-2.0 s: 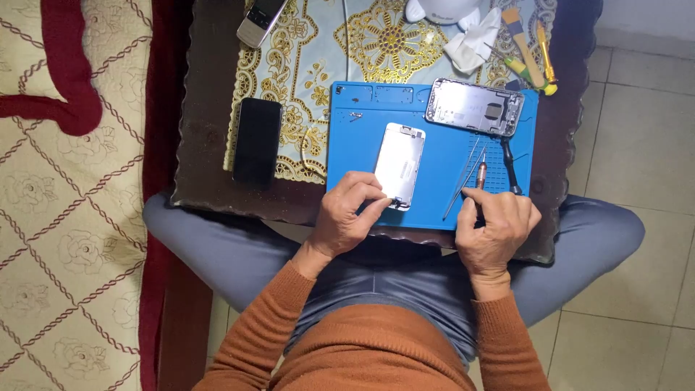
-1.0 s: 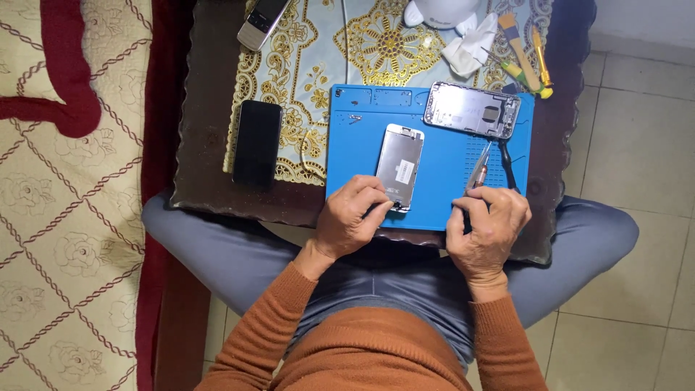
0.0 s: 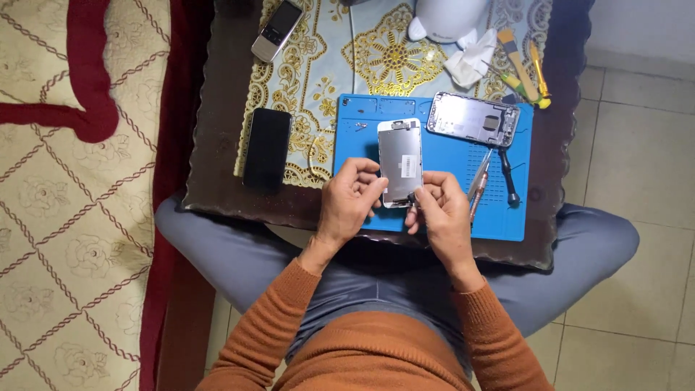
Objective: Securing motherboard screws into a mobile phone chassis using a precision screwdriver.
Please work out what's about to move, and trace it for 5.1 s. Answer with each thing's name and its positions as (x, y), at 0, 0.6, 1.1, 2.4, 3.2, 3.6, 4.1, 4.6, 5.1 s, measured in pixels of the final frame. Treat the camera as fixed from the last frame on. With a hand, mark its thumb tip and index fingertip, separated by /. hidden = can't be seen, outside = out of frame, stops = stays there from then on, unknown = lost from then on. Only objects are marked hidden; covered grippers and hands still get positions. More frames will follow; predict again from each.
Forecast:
white phone screen assembly with metal backplate: (400, 162) (398, 164) (397, 165) (388, 177) (387, 178) (386, 182) (388, 182) (397, 183) (400, 181)
left hand: (383, 182)/(376, 172) (380, 175)/(379, 167) (378, 174)/(380, 167) (388, 150)/(385, 141) (388, 147)/(384, 144) (380, 146)/(383, 148) (381, 149)/(385, 149) (387, 159)/(387, 139) (391, 165)/(389, 135)
right hand: (421, 190)/(418, 178) (411, 194)/(414, 173) (413, 195)/(413, 173) (411, 200)/(408, 190) (411, 201)/(407, 189) (409, 203)/(405, 191) (411, 203)/(407, 192) (419, 208)/(420, 189) (467, 222)/(483, 203)

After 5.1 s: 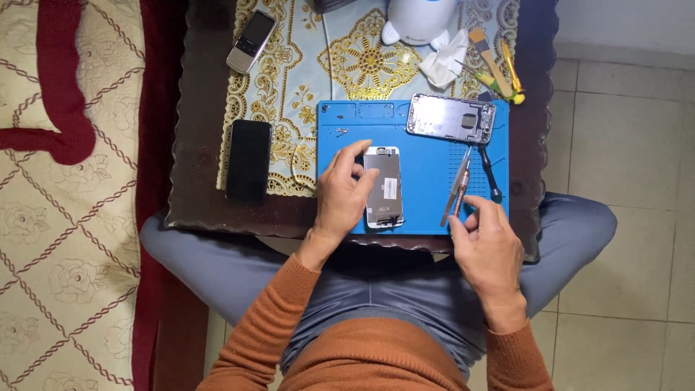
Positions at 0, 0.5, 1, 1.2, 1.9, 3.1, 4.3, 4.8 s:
copper-handled precision screwdriver: (460, 194) (470, 195) (502, 204) (459, 168) (412, 154) (400, 151) (393, 150) (391, 150)
left hand: (373, 171)/(370, 142) (393, 215)/(385, 197) (395, 223)/(387, 221) stops
right hand: (451, 223)/(466, 203) (460, 219)/(478, 201) (515, 206)/(518, 205) (475, 174)/(479, 163) (417, 154)/(420, 149) (413, 143)/(419, 142) (404, 145)/(407, 141) (401, 144)/(406, 141)

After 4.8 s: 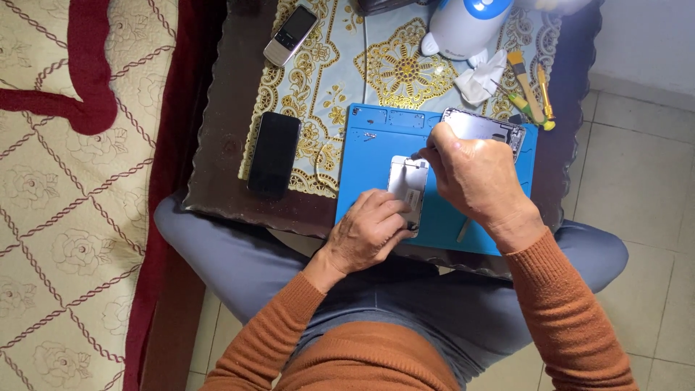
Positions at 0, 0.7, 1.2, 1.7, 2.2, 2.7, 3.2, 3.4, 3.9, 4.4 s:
copper-handled precision screwdriver: (421, 155) (415, 156) (415, 155) (448, 157) (507, 226) (499, 217) (479, 217) stops
left hand: (416, 228)/(401, 226) (416, 230)/(401, 226) (416, 231)/(401, 226) (414, 230)/(399, 227) (414, 227)/(400, 225) (414, 227)/(400, 225) (372, 216)/(364, 217) (375, 214)/(369, 215) (375, 215)/(370, 216) (399, 226)/(394, 220)
right hand: (430, 150)/(436, 148) (421, 148)/(431, 149) (423, 144)/(433, 148) (447, 160)/(450, 155) (498, 241)/(495, 222) (481, 238)/(488, 212) (477, 238)/(485, 229) (480, 238)/(483, 239) stops

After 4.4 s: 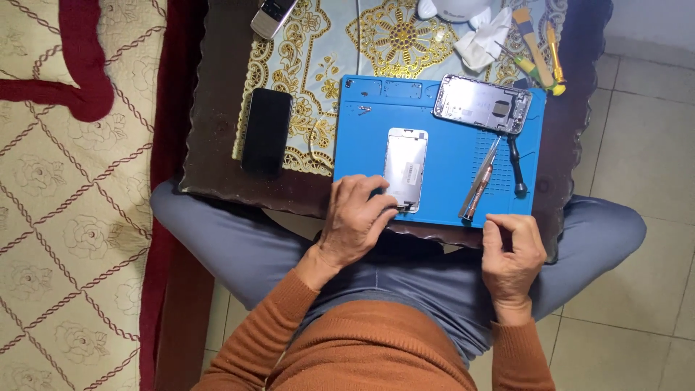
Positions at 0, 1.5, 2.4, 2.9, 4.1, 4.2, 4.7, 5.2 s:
white phone screen assembly with metal backplate: (405, 169) (412, 149) (413, 147) (413, 148) (488, 152) (485, 151) (446, 148) (441, 148)
left hand: (398, 206)/(393, 199) (390, 185)/(391, 193) (388, 183)/(389, 191) (389, 183)/(389, 191) (447, 143)/(441, 119) (445, 132)/(445, 113) (447, 100)/(456, 91) (437, 109)/(449, 95)
right hand: (489, 219)/(488, 219) (424, 177)/(413, 177) (427, 178)/(411, 179) (427, 178)/(413, 180) (476, 167)/(467, 166) (472, 171)/(464, 168) (444, 185)/(429, 178) (436, 181)/(423, 175)

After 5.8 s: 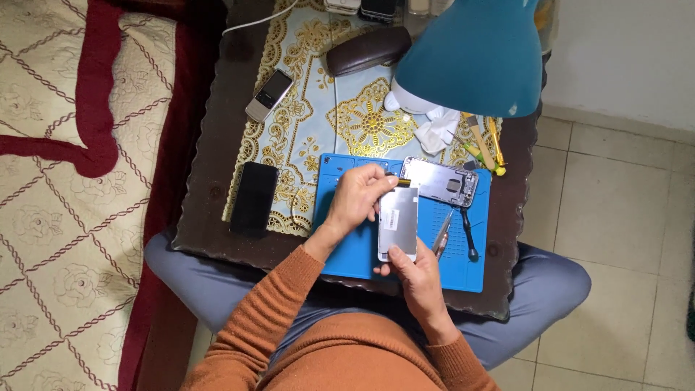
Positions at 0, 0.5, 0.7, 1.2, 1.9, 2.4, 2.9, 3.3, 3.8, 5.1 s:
white phone screen assembly with metal backplate: (397, 222) (398, 222) (398, 223) (398, 222) (398, 223) (399, 224) (400, 224) (401, 224) (399, 226) (380, 223)
left hand: (393, 181)/(385, 194) (388, 179)/(385, 189) (389, 179)/(387, 188) (392, 178)/(388, 187) (391, 179)/(388, 188) (391, 178)/(389, 187) (390, 171)/(390, 188) (398, 192)/(398, 187) (399, 204)/(399, 190) (380, 242)/(374, 201)

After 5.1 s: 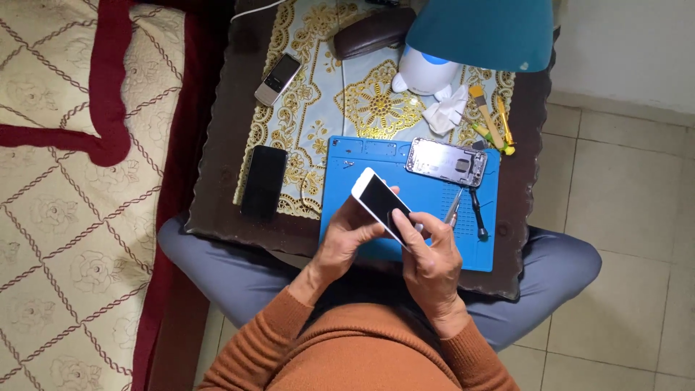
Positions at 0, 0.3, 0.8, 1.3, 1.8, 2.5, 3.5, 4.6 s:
white phone screen assembly with metal backplate: (384, 205) (383, 210) (366, 193) (379, 205) (383, 156) (393, 111) (382, 104) (382, 104)
left hand: (384, 225)/(379, 186) (380, 233)/(382, 183) (346, 200)/(363, 171) (359, 203)/(376, 179) (383, 187)/(375, 153) (378, 124)/(383, 108) (430, 169)/(434, 148) (429, 162)/(456, 137)
right hand: (405, 231)/(393, 211) (410, 237)/(393, 220) (404, 245)/(406, 233) (395, 245)/(390, 245) (388, 297)/(381, 284) (433, 308)/(428, 300) (394, 277)/(391, 267) (379, 276)/(377, 273)

